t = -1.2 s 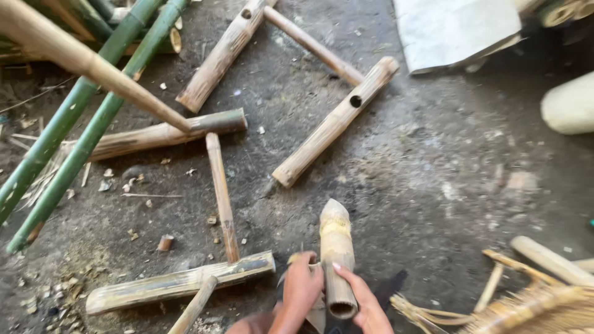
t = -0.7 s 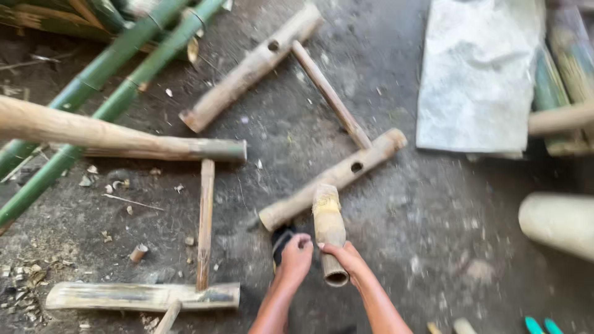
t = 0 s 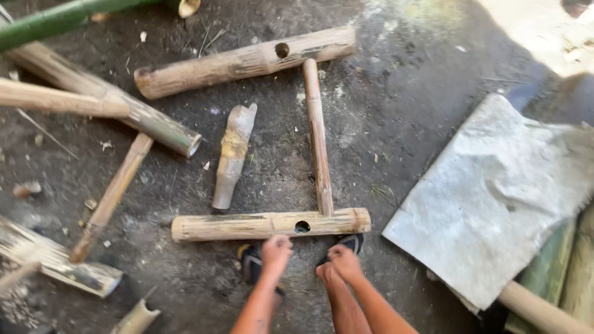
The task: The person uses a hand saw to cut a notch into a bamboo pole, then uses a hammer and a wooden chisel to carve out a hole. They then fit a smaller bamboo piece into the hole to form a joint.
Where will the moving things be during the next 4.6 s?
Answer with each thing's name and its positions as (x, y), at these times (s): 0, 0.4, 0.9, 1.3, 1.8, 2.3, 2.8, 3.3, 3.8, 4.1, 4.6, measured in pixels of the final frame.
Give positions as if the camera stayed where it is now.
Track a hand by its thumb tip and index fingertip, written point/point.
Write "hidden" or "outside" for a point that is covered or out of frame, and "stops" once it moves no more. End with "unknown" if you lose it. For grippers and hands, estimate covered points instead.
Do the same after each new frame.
H-shaped bamboo frame with holes: (317, 137) (317, 137) (311, 169) (243, 276) (150, 304) (162, 286) (198, 173) (245, 281) (190, 204) (161, 233) outside
left hand: (288, 236)/(289, 233) (334, 219)/(322, 228) (295, 269)/(303, 259) (202, 327)/(227, 311) outside (135, 310)/(132, 304) (265, 108)/(267, 88) (261, 103)/(253, 89) (196, 96)/(164, 61) (101, 83)/(25, 38) outside
right hand: (327, 248)/(327, 246) (327, 164)/(333, 157) (310, 195)/(318, 200) (270, 243)/(276, 247) (174, 296)/(212, 278) (175, 313)/(209, 287) (162, 316)/(187, 281) (283, 285)/(287, 278) (315, 228)/(312, 227) (340, 235)/(333, 230) outside/(342, 316)

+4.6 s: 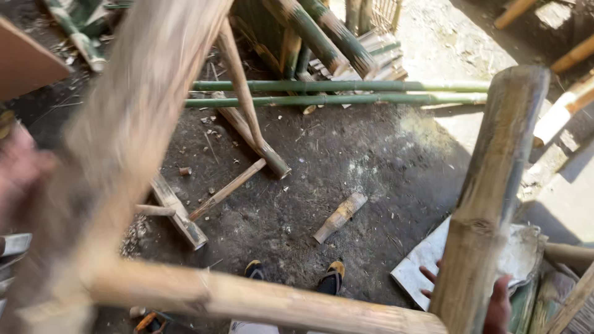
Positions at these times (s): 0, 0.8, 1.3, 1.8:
H-shaped bamboo frame with holes: (269, 302) outside outside outside
left hand: (153, 125)/(147, 139) (97, 325)/(132, 332) outside (59, 332)/(87, 312)
right hand: (496, 263)/(433, 247) (378, 239)/(385, 257) (395, 224)/(393, 244) (478, 220)/(442, 212)

